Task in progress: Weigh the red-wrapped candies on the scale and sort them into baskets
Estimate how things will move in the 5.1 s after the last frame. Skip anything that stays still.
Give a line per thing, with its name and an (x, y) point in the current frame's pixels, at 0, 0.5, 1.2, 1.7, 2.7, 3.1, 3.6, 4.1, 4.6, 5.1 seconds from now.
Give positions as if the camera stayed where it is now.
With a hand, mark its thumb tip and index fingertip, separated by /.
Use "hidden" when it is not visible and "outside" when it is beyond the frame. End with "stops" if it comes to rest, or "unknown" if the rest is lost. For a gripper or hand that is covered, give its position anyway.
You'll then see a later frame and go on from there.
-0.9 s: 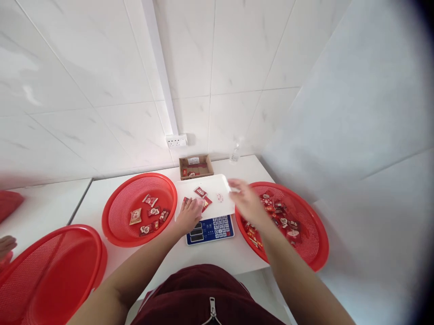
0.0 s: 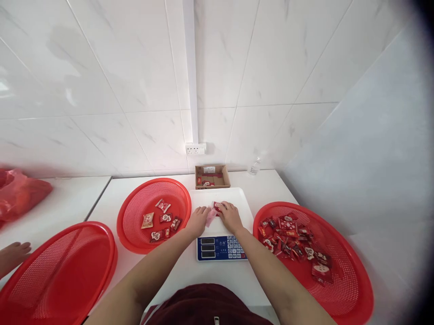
red plastic basket: (154, 215) (154, 215) (154, 215) (154, 215) (146, 248) (93, 302) (83, 303) stops
red plastic basket: hidden hidden hidden hidden hidden (108, 208) (128, 206) (153, 211) (155, 203) (157, 201)
pink candy packet: (211, 216) (205, 213) (209, 223) (212, 223) (226, 222) (222, 223) (221, 221) (173, 197) (154, 194) (154, 194)
small bunch of red-wrapped candies: (217, 208) (226, 210) (215, 219) (218, 218) (234, 221) (229, 222) (228, 220) (183, 201) (168, 200) (168, 200)
left hand: (204, 220)/(213, 212) (206, 218)/(204, 206) (206, 210)/(221, 216) (209, 211)/(216, 210) (115, 240)/(106, 231) (91, 252)/(107, 236) (143, 229)/(145, 221) (171, 236)/(175, 227) (165, 231)/(170, 222) (193, 235)/(193, 222)
right hand: (220, 211)/(215, 205) (228, 203)/(226, 205) (210, 219)/(212, 213) (214, 216)/(216, 212) (230, 217)/(232, 216) (225, 219)/(227, 217) (223, 216)/(226, 217) (183, 194)/(186, 190) (258, 215)/(260, 210) unknown

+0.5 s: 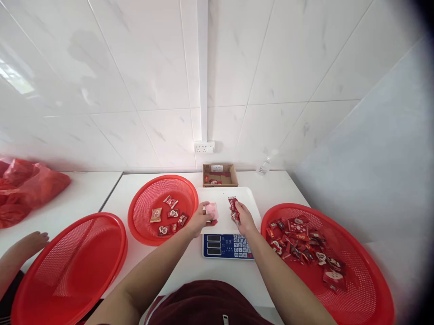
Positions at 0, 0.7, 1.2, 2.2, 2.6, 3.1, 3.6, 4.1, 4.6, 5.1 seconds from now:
red plastic basket: (163, 209) (163, 209) (163, 209) (154, 240) (108, 284) (104, 278) stops
red plastic basket: hidden hidden hidden hidden (120, 201) (138, 200) (161, 205) (164, 198) stops
pink candy packet: (212, 210) (215, 220) (218, 221) (232, 221) (228, 221) (227, 219) (180, 193) (162, 189) stops
small bunch of red-wrapped candies: (233, 209) (221, 217) (224, 216) (240, 219) (236, 220) (234, 219) (190, 198) (175, 196) stops
left hand: (212, 215)/(210, 203) (213, 207)/(228, 213) (216, 208)/(222, 208) (125, 231)/(118, 222) (104, 240)/(118, 227) (151, 222)/(153, 215) (178, 230)/(182, 223) (172, 225)/(177, 217) (200, 231)/(199, 218) (216, 242)/(216, 227)
right hand: (235, 201)/(233, 203) (216, 216)/(219, 210) (221, 213)/(223, 210) (237, 216)/(239, 214) (232, 217)/(234, 215) (229, 214)/(232, 215) (191, 190)/(193, 186) (266, 215)/(268, 210) unknown

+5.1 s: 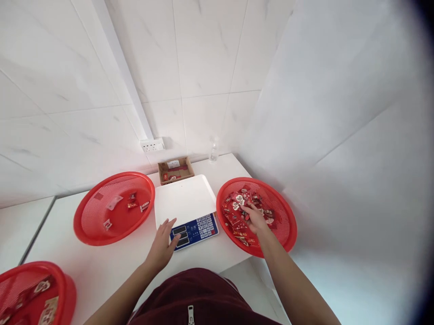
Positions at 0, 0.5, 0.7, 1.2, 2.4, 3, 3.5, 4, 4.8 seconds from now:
red and white candy packet: (239, 200) (182, 198) stops
red and white candy packet: (235, 206) (173, 209) stops
red and orange candy packet: hidden hidden hidden hidden hidden (236, 219) (190, 211) (187, 211) (181, 211)
left hand: (177, 234)/(176, 221) (170, 242)/(170, 227) (170, 238)/(171, 223) (187, 215)/(189, 203) (172, 237)/(172, 227) (172, 240)/(172, 230) (175, 239)/(174, 227) (192, 221)/(190, 204) (161, 238)/(157, 225)
right hand: (240, 206)/(243, 202) (198, 198)/(200, 194) (200, 198)/(201, 190) (207, 202)/(209, 197) (248, 224)/(245, 220) (235, 222)/(237, 223) (194, 206)/(198, 201) (244, 216)/(245, 220) (236, 234)/(238, 223)

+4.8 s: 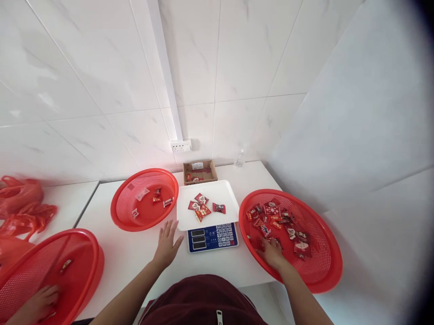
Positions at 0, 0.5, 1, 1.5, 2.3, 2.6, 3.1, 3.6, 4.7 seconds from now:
red plastic basket: (47, 280) (47, 280) (47, 280) (47, 280) (47, 280) (40, 289) (93, 296) (100, 288) (93, 288)
red plastic basket: (144, 200) (144, 200) (144, 200) (131, 203) (106, 196) stops
dark red candy packet: (219, 208) (219, 208) (219, 208) (219, 208) (219, 208) (219, 208) (215, 209) (135, 233) (90, 277)
red and orange candy packet: (202, 212) (202, 212) (202, 212) (202, 212) (202, 212) (202, 212) (202, 212) (202, 212) (135, 242)
left hand: (181, 235)/(178, 222) (174, 231)/(170, 226) (143, 225)/(147, 224) (120, 231)/(122, 228) (115, 229)/(115, 226) (107, 255)/(100, 248) (151, 277)/(152, 253) (158, 273)/(161, 253) (146, 253)/(138, 238)
right hand: (257, 250)/(261, 237) (258, 249)/(261, 237) (250, 244)/(250, 235) (246, 243)/(250, 235) (246, 242)/(251, 235) (237, 229)/(242, 217) (218, 211)/(215, 204) (174, 226)/(172, 211) (195, 210)/(193, 204)

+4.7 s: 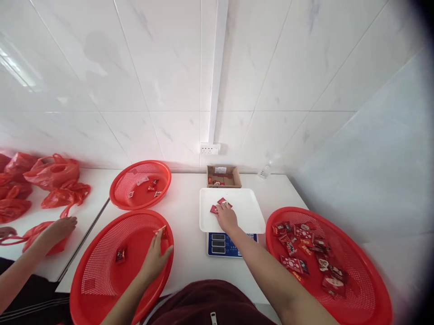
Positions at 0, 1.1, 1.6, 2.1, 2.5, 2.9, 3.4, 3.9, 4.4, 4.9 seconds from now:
red plastic basket: (122, 266) (122, 261) (128, 253) (135, 245) (142, 237) stops
red and white candy packet: (224, 203) (190, 214) hidden hidden hidden hidden hidden hidden hidden hidden
red and white candy packet: (215, 209) (117, 247) hidden hidden hidden hidden hidden hidden hidden hidden
red and orange candy packet: (161, 232) (153, 243) (153, 243) (153, 243) (153, 243) (153, 243) (153, 243) (153, 243) (153, 243) hidden
bright red candy packet: hidden hidden hidden hidden hidden hidden (297, 248) (242, 206) stops
left hand: (170, 245)/(163, 229) (176, 256)/(169, 240) unknown
right hand: (218, 213)/(216, 207) (196, 216)/(192, 209) (292, 238)/(298, 233) (299, 247)/(302, 241) (294, 241)/(295, 233) (290, 255)/(291, 239) (304, 252)/(296, 247) (285, 235)/(282, 223) unknown

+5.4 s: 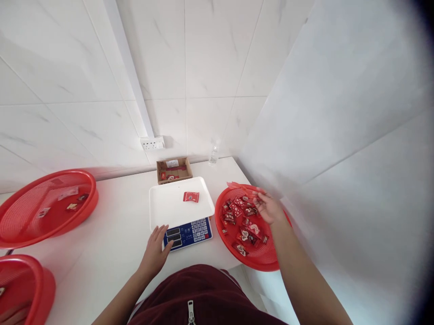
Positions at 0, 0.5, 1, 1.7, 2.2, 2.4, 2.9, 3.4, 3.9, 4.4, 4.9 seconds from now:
scrap of thin red plastic: (245, 191) (183, 220) (192, 242) (187, 230) (184, 238) (186, 236) (187, 232) (179, 210) hidden hidden hidden
left hand: (171, 239)/(170, 226) (179, 212)/(179, 219) (192, 236)/(194, 244) (190, 227)/(186, 229) (186, 236)/(185, 231) (186, 236)/(184, 230) (182, 225)/(183, 227) (169, 202)/(165, 205) unknown
right hand: (256, 192)/(258, 190) (196, 225)/(194, 224) (192, 227)/(191, 233) (186, 234)/(191, 228) (185, 235)/(191, 238) (189, 229)/(191, 236) (192, 230)/(197, 235) (201, 225)/(202, 226) (227, 225)/(225, 220) (231, 223)/(227, 223) (229, 204)/(230, 203)

